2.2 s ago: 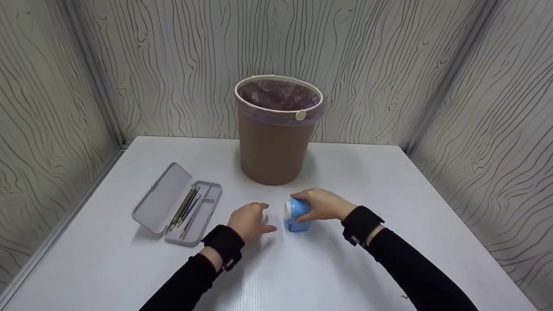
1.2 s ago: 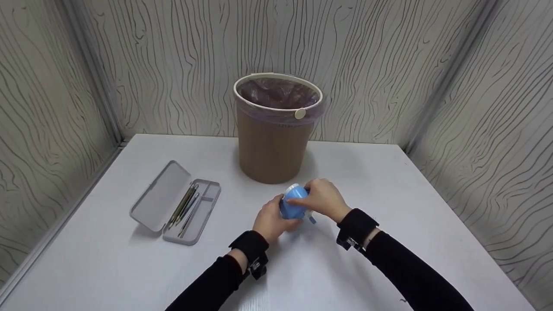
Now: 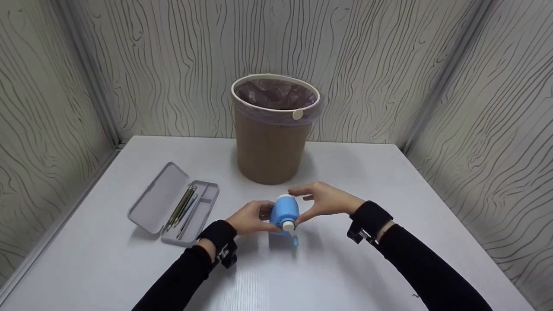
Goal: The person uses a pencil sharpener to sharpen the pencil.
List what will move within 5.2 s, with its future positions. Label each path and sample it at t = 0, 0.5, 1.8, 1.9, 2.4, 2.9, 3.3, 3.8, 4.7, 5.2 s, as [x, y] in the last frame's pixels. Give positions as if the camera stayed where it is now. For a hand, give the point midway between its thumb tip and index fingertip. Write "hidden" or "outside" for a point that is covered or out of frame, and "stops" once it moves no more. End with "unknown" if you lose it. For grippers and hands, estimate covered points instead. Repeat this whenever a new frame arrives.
blue pencil sharpener: [284, 212] [285, 213] [279, 212] [278, 213] [276, 221] stops
right hand: [298, 215] [296, 221] [292, 220] [293, 220] [288, 233] [286, 235] [287, 236] [287, 237] [288, 238] [295, 235]

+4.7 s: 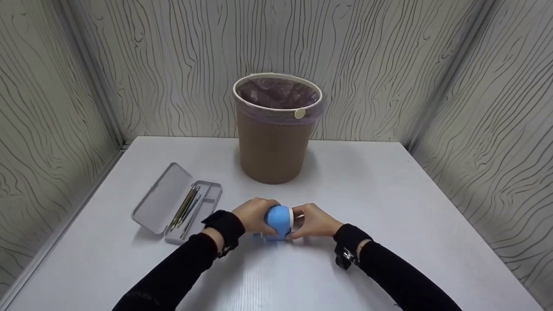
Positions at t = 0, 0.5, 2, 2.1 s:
clear blue shavings drawer: hidden [296, 229] [318, 104] hidden
right hand: [292, 238] [299, 235] [331, 115] unknown

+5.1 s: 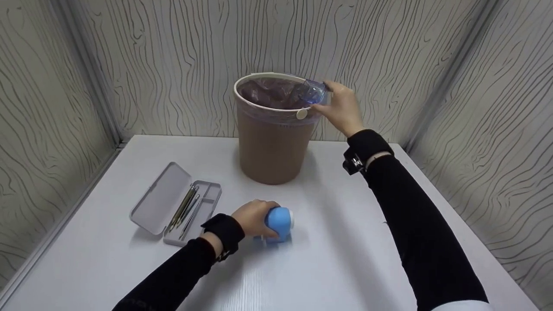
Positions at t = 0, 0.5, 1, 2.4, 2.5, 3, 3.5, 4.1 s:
clear blue shavings drawer: [314, 93] [317, 126] [308, 206] [294, 230] [292, 232] hidden hidden hidden
right hand: [324, 103] [330, 138] [320, 213] [295, 237] [293, 238] [289, 238] [288, 237] unknown

